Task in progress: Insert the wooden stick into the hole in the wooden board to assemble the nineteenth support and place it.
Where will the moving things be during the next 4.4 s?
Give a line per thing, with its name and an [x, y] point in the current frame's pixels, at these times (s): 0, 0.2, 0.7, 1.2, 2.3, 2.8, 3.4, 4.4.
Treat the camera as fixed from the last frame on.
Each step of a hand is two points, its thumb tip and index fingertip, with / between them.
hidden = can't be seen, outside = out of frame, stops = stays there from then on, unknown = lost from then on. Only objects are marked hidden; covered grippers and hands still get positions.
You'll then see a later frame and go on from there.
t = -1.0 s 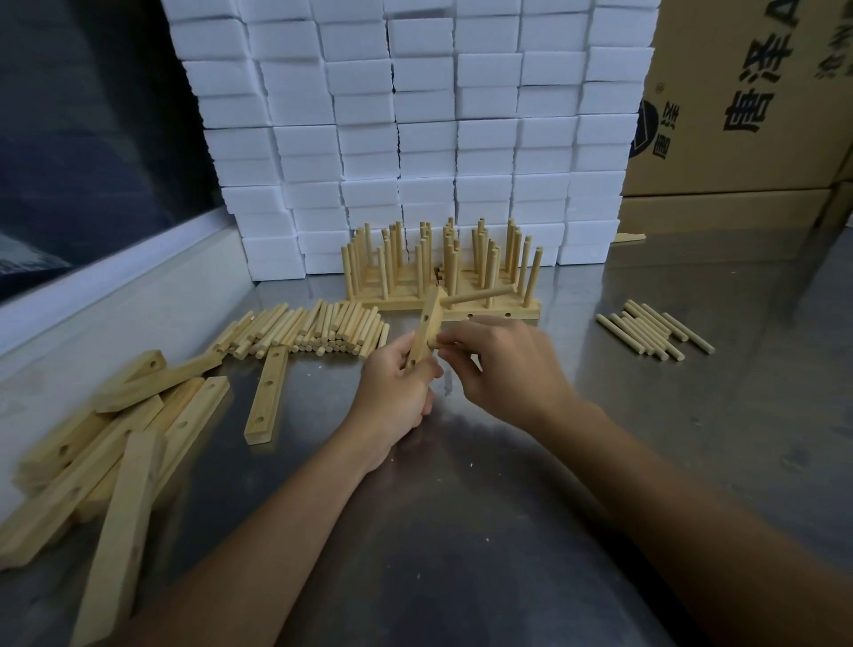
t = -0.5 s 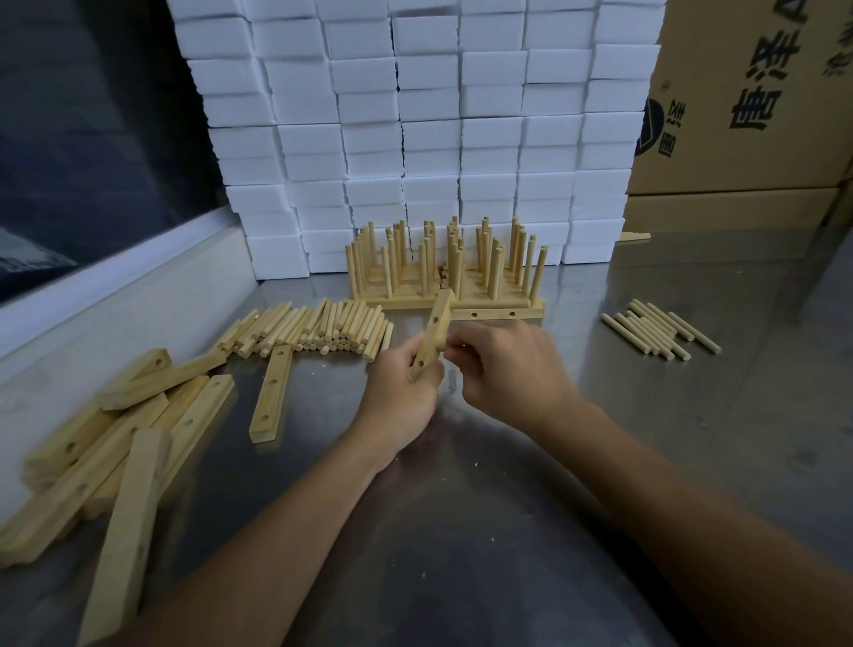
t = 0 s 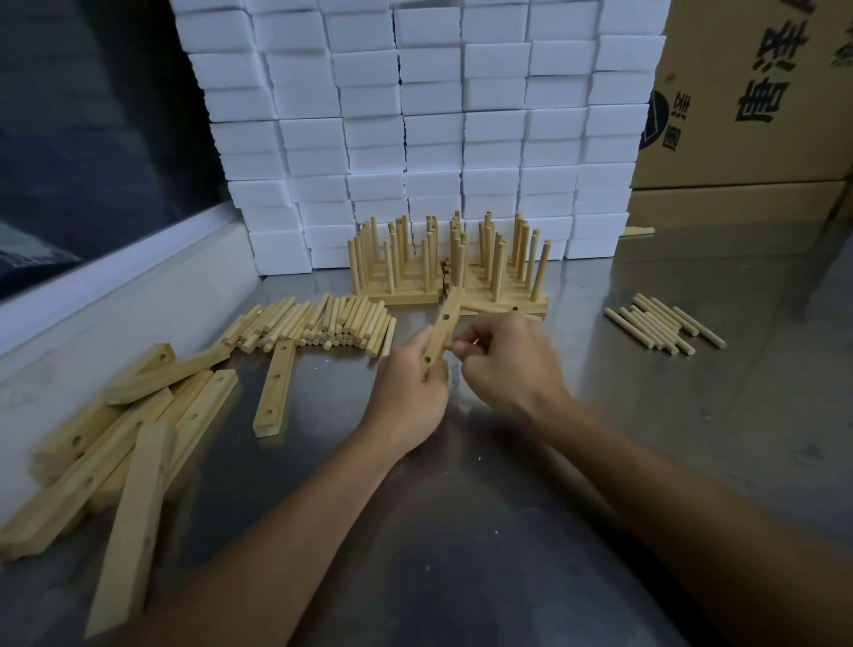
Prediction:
wooden board with holes: [441, 332] [444, 332] [395, 338] [396, 342] [374, 349] [372, 353] [373, 354] [383, 352]
round wooden stick: [453, 347] [456, 349] [435, 319] [423, 315] [406, 310] [395, 303] [397, 305] [415, 313]
round wooden stick: [629, 328] [629, 328] [629, 328] [613, 315] hidden [536, 307] [551, 295] [437, 373]
left hand: [440, 352]/[461, 337] [440, 353]/[459, 338] [403, 360]/[411, 346] [403, 360]/[399, 349] [365, 314]/[397, 326] [369, 318]/[383, 343] [368, 318]/[385, 343] [376, 315]/[397, 339]
right hand: [455, 342]/[449, 351] [458, 338]/[454, 353] [513, 296]/[517, 319] [584, 331]/[607, 348] [545, 303]/[542, 326] [530, 291]/[544, 309] [552, 307]/[552, 270] [418, 371]/[413, 380]

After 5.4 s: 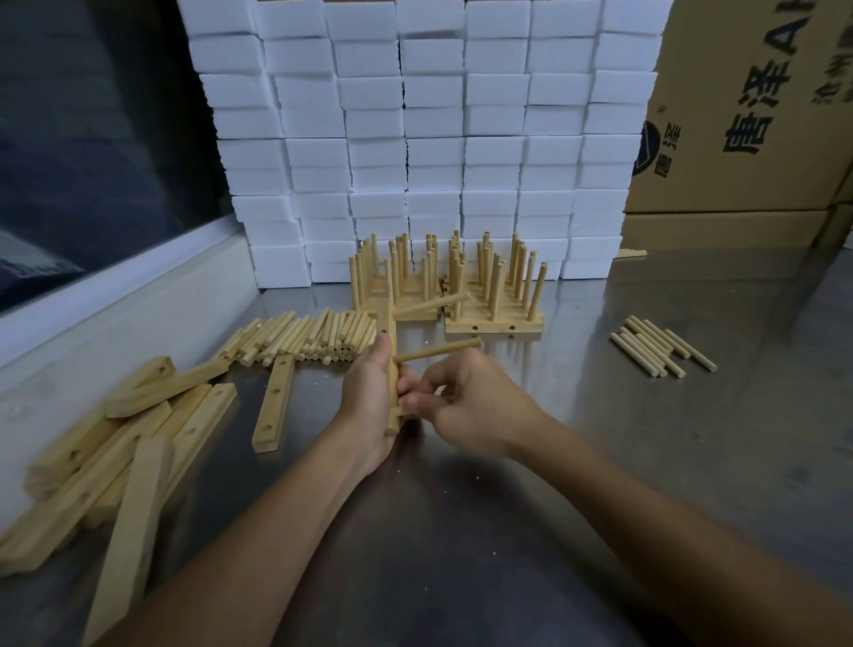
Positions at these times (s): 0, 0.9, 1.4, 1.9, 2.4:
wooden board with holes: [391, 367] [392, 363] [409, 359] [426, 361] [491, 371]
round wooden stick: [439, 350] [444, 351] [451, 332] [455, 316] [500, 329]
round wooden stick: [408, 411] [409, 412] [480, 376] [500, 340] [549, 331]
left hand: [384, 332]/[399, 370] [386, 332]/[402, 358] [400, 334]/[412, 353] [422, 354]/[414, 348] [452, 382]/[462, 372]
right hand: [406, 395]/[412, 414] [413, 393]/[427, 431] [454, 367]/[467, 382] [467, 365]/[469, 367] [527, 363]/[530, 346]

